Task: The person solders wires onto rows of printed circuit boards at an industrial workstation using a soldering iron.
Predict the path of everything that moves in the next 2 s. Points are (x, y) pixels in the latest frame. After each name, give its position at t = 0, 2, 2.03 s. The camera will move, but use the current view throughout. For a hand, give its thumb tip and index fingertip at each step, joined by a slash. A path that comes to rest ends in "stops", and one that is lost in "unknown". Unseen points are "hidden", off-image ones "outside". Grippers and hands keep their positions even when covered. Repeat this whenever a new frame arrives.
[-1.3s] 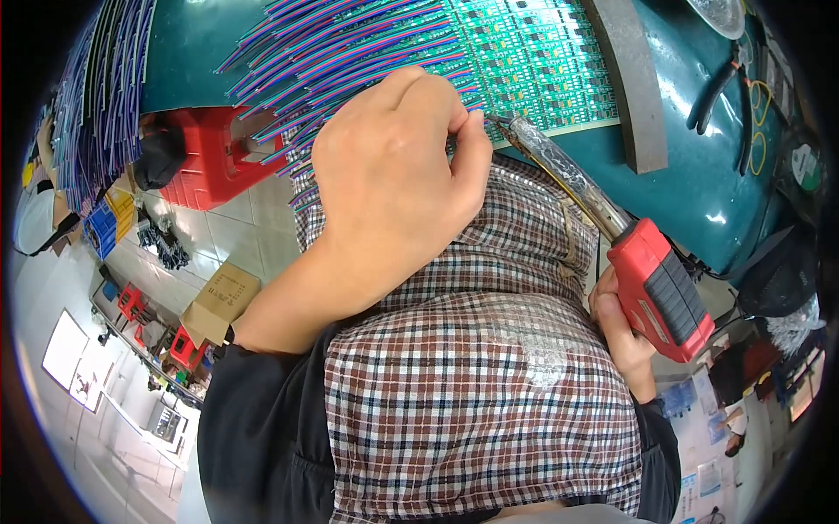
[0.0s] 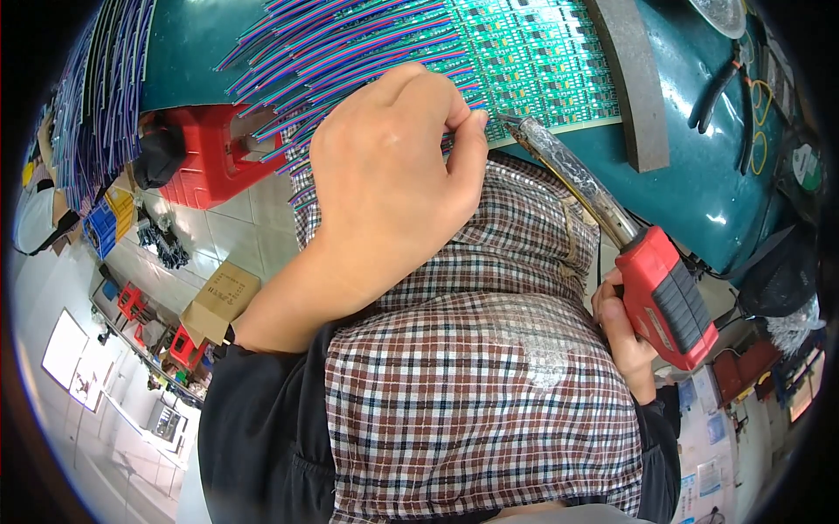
left hand: (468, 113)/(443, 125) outside outside

